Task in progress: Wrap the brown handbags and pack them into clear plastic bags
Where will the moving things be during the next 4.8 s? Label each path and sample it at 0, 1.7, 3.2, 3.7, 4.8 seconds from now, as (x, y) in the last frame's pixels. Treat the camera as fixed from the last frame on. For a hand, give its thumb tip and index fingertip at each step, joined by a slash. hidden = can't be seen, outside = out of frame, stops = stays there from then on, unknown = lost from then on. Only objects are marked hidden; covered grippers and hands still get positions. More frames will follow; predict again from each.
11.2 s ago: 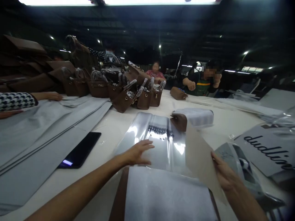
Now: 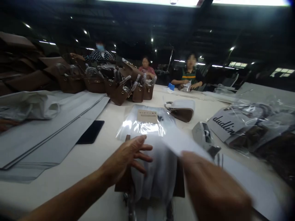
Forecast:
brown handbag wrapped in white tissue: (151, 172) (151, 172) (151, 172) (151, 172) (153, 159)
white and beige cardboard sheet: hidden hidden (160, 149) (160, 149) (157, 155)
left hand: (140, 138)/(146, 137) (141, 124)/(143, 122) (142, 124)/(142, 117) (125, 118)/(126, 116) (130, 118)/(132, 119)

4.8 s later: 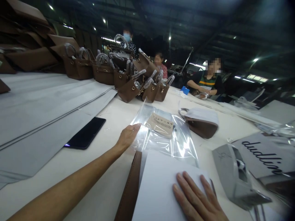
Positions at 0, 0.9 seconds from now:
brown handbag wrapped in white tissue: (164, 190) (165, 182)
white and beige cardboard sheet: (173, 190) (175, 182)
right hand: outside/(168, 183) (199, 146)/(198, 148)

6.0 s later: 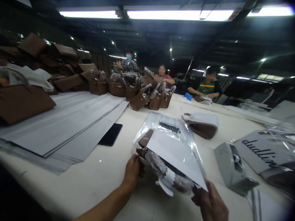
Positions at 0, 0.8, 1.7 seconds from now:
brown handbag wrapped in white tissue: (167, 163) (178, 121) (156, 201)
clear plastic bag with beige label: (168, 157) (180, 118) (161, 195)
left hand: (143, 155)/(144, 159) (149, 91)/(151, 91) (151, 171)/(155, 127)

